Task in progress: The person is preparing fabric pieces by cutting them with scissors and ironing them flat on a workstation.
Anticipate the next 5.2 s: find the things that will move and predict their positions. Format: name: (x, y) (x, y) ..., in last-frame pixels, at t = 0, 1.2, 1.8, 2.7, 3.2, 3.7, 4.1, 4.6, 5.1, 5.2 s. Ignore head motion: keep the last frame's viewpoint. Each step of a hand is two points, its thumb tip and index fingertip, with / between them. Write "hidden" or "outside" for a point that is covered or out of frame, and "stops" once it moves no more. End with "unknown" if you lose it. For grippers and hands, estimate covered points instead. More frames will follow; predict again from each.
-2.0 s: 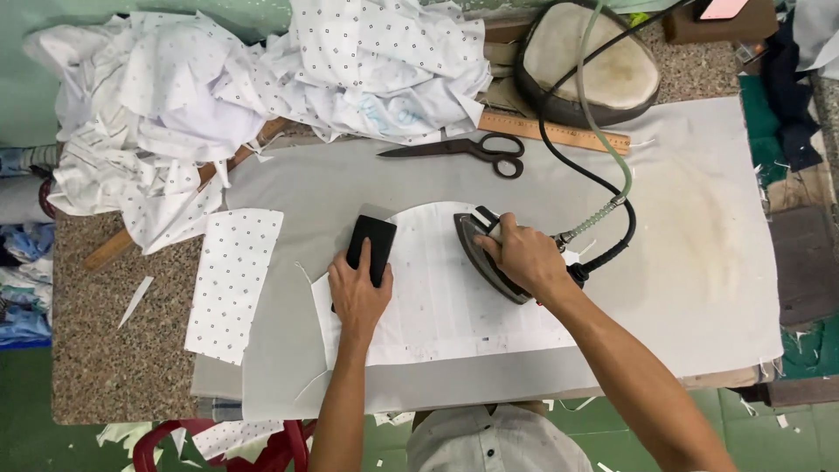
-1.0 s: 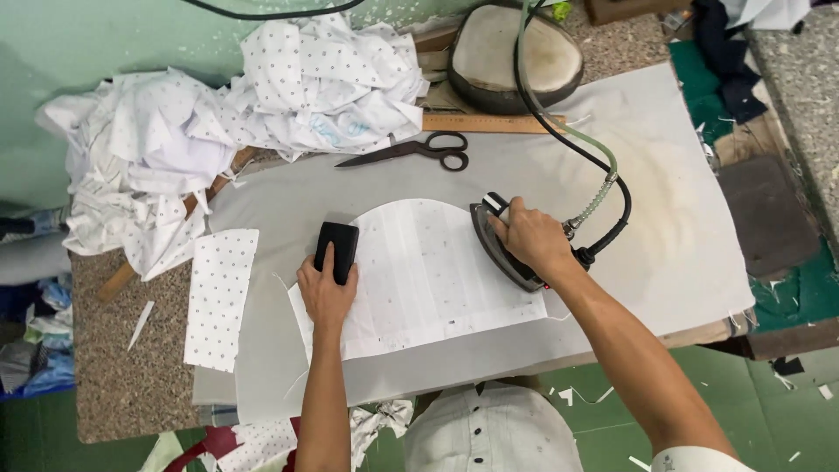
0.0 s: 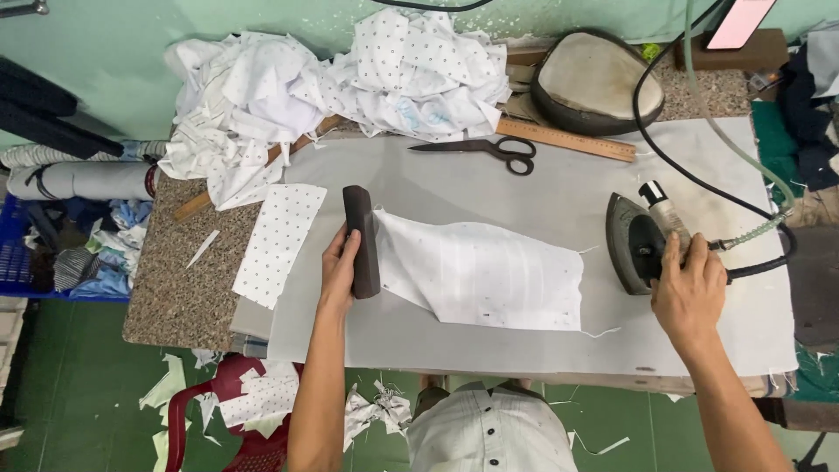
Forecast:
steam iron: (652, 245) (652, 245) (652, 245) (652, 245) (652, 245) (652, 245) (652, 245) (652, 245) (654, 225) (643, 233)
black rectangular block: (362, 241) (326, 317) (302, 300) stops
white fabric sleeve piece: (482, 275) (468, 275) (476, 274) (456, 276) (461, 201) (455, 219) (448, 264) stops
left hand: (357, 230)/(356, 216) (332, 305)/(321, 295) (393, 283)/(385, 268) (391, 322)/(391, 299) (303, 161)/(316, 151) (327, 274)/(336, 257) (326, 321)/(347, 293) (517, 313)/(493, 275) (522, 332)/(509, 297) (450, 291)/(427, 261)
right hand: (659, 277)/(675, 235) (449, 232)/(468, 194) (667, 235)/(667, 213) (580, 313)/(566, 301) (609, 194)/(605, 181) (578, 281)/(563, 270) (577, 341)/(558, 312) (658, 259)/(693, 228) (652, 195)/(660, 195) (639, 207)/(650, 204)

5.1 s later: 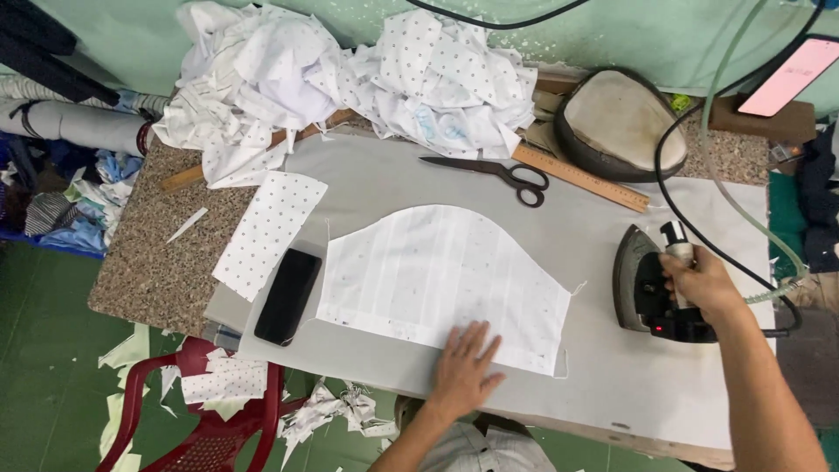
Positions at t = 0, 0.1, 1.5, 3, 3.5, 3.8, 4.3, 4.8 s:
steam iron: (658, 286) (648, 294) (525, 288) (622, 294) (418, 253) (359, 216) (349, 206) (354, 211)
black rectangular block: (288, 296) (288, 296) (288, 296) (288, 296) (288, 296) (288, 296) (288, 296) (291, 317)
left hand: (508, 374)/(501, 335) (441, 319)/(423, 284) (432, 253)/(423, 219) (305, 300)/(282, 281) (365, 287)/(341, 266) (364, 278)/(330, 260) (328, 279)/(293, 263) (317, 313)/(282, 293)
right hand: (661, 255)/(670, 257) (648, 267)/(658, 264) (530, 263)/(554, 283) (628, 267)/(641, 268) (411, 259)/(418, 238) (351, 240)/(363, 224) (344, 230)/(358, 214) (343, 233)/(361, 213)

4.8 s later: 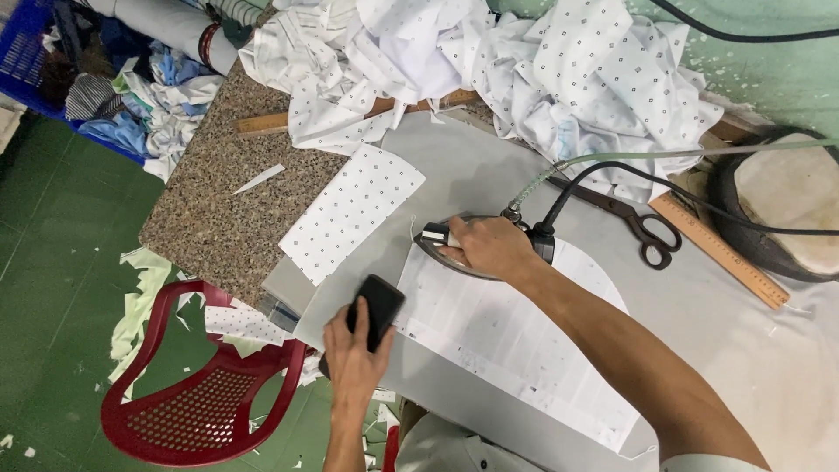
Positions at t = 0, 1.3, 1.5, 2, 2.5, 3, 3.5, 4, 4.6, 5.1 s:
steam iron: (480, 248) (615, 330) (691, 408) (779, 454) outside stops
black rectangular block: (363, 325) (412, 321) (414, 321) (429, 317) (452, 194) stops
white fabric sleeve piece: (520, 328) (520, 328) (520, 328) (520, 328) (520, 328) (517, 320) (555, 338) (592, 362) (523, 321) (493, 335)
left hand: (394, 331)/(361, 299) (440, 332)/(427, 298) (441, 332)/(429, 297) (454, 329)/(446, 293) (473, 218)/(484, 192) (386, 324)/(378, 315) (501, 339)/(507, 335) (604, 432)/(598, 404) (468, 305)/(460, 310) (503, 351)/(507, 327)
right hand: (442, 250)/(465, 231) (568, 293)/(600, 287) (648, 354)/(674, 357) (759, 389)/(782, 404) outside/(815, 467) (785, 377)/(825, 377) (774, 362)/(807, 369) (762, 386)/(804, 381) (742, 386)/(771, 394) (698, 377)/(724, 383)

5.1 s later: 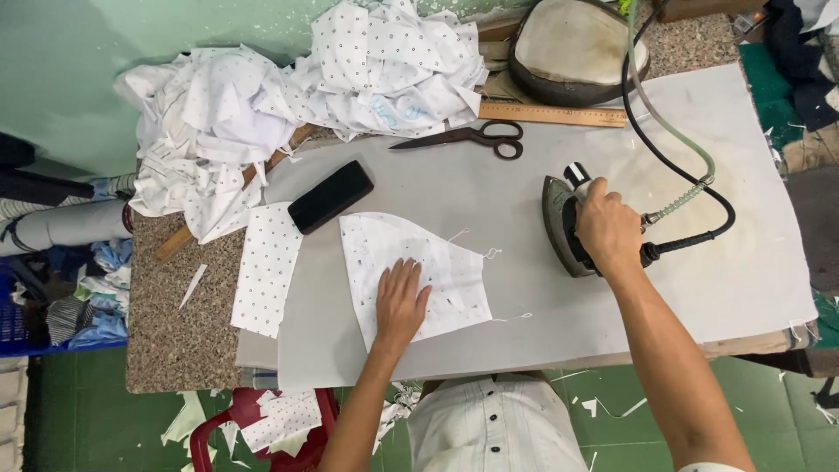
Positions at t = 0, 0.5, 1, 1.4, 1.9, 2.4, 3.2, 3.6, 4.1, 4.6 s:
white fabric sleeve piece: (412, 278) (422, 272) (418, 261) (427, 263) stops
left hand: (428, 285)/(419, 265) (430, 219)/(424, 219) (473, 319)/(467, 309) (483, 318)/(467, 298) (495, 325)/(484, 304) (402, 254)/(392, 241) (486, 336)/(475, 325) (489, 328)/(478, 311) (443, 286)/(431, 283) (456, 288)/(448, 282)
right hand: (582, 207)/(600, 198) (581, 205)/(600, 194) (576, 178)/(593, 168) (575, 176)/(594, 159) (573, 178)/(592, 161) (572, 179)/(591, 166) (584, 173)/(591, 159) (570, 173)/(591, 155) (569, 196)/(595, 175) (574, 214)/(598, 203)

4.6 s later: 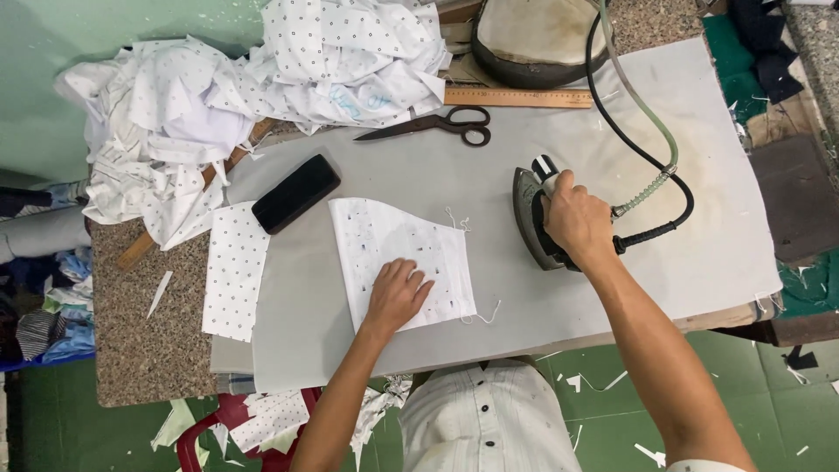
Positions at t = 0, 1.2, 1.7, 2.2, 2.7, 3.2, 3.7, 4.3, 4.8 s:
left hand: (430, 283)/(422, 277) (433, 261)/(434, 247) (455, 274)/(456, 258) (478, 353)/(475, 336) (474, 352)/(470, 338) (462, 315)/(458, 302) (448, 251)/(427, 220) (483, 290)/(465, 259) (452, 312)/(421, 285)
right hand: (544, 202)/(568, 190) (542, 197)/(564, 190) (540, 193)/(562, 185) (538, 191)/(560, 184) (538, 192)/(560, 185) (537, 192)/(560, 184) (539, 192)/(561, 184) (553, 235)/(566, 188) (528, 206)/(548, 187)

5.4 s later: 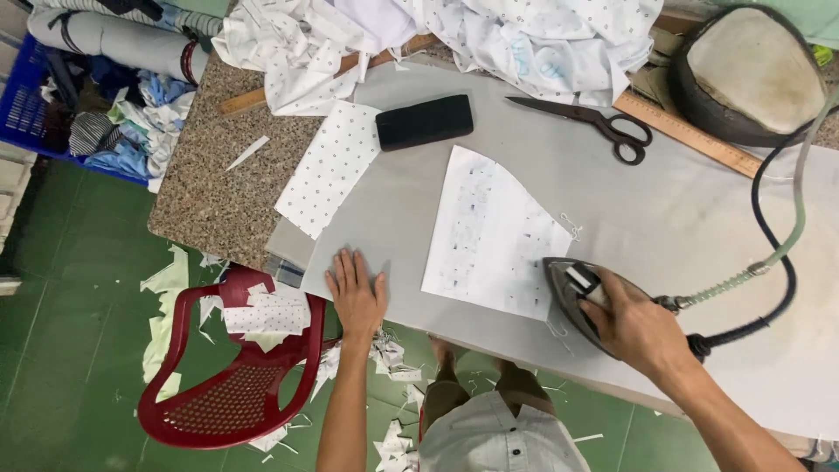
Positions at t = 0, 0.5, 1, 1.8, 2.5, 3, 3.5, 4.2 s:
steam iron: (600, 304) (465, 279) (529, 301) (683, 332) (553, 255) (564, 272) stops
left hand: (380, 275)/(355, 251) (376, 272)/(353, 248) (463, 282)/(442, 247) (473, 279)/(453, 249) (517, 226)/(514, 190) (516, 229)/(514, 192) (437, 145)/(444, 109) (436, 142)/(444, 110)
right hand: (586, 303)/(598, 270) (433, 296)/(446, 273) (497, 310)/(512, 293) (661, 329)/(676, 313) (554, 234)/(576, 232) (575, 247)/(593, 273) (574, 249)/(593, 272) (578, 250)/(598, 260)

